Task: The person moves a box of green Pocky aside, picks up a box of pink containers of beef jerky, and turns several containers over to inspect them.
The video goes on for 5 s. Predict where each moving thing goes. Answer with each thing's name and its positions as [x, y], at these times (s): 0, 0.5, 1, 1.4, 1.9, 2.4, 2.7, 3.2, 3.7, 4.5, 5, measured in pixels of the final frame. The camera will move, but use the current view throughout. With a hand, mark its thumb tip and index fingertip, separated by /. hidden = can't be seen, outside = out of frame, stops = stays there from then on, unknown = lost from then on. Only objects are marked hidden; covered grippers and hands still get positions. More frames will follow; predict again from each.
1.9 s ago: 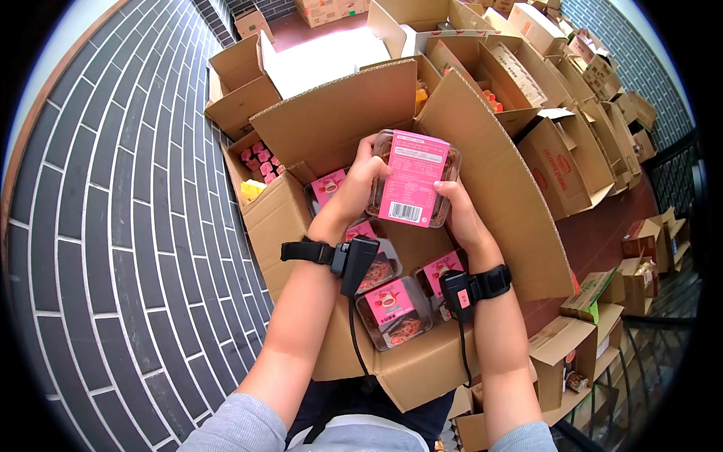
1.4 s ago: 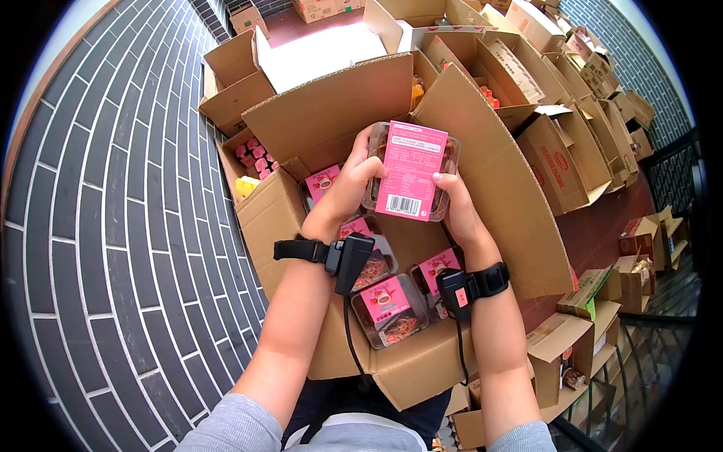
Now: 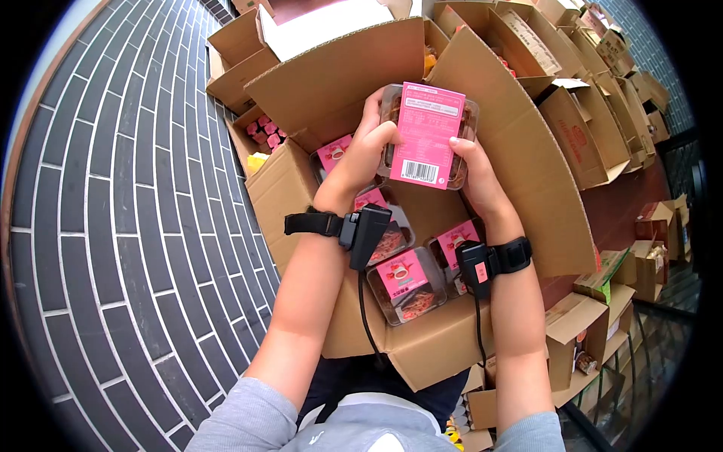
right hand: [453, 135]/[437, 125] [451, 137]/[439, 122] [451, 137]/[440, 123] [442, 140]/[440, 126] [436, 142]/[439, 125] stops

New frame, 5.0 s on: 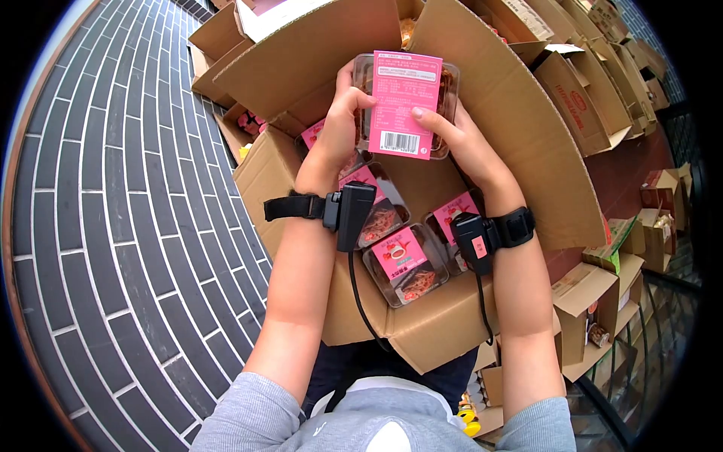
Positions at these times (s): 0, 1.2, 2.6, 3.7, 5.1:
clear plastic jerky container with pink label: [404, 105] [404, 107] [419, 137] [439, 421] [477, 427]
left hand: [367, 92]/[372, 59] [368, 77]/[378, 62] [377, 109]/[382, 98] outside/[329, 372] outside/[482, 410]
right hand: [418, 106]/[418, 90] [421, 103]/[422, 93] [471, 96]/[429, 97] [542, 419]/[467, 362] [488, 446]/[529, 380]

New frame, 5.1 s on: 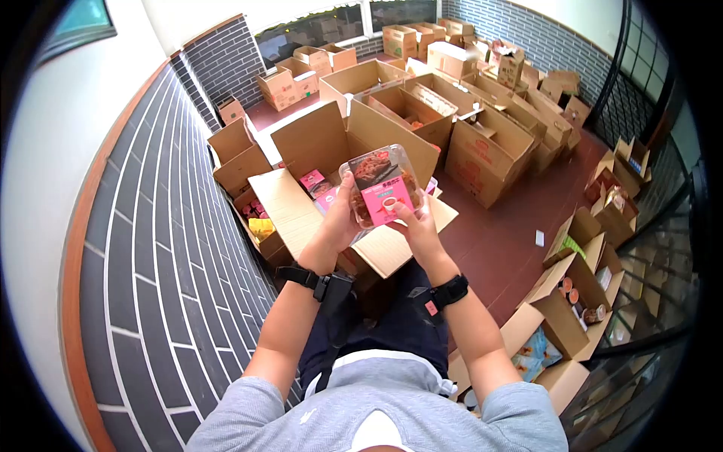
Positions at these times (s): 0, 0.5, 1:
clear plastic jerky container with pink label: [382, 185] [480, 179] [453, 170]
left hand: [348, 168]/[376, 173] [340, 175]/[348, 176] [309, 196]/[314, 196]
right hand: [398, 199]/[406, 181] [499, 184]/[488, 183] [463, 170]/[463, 173]

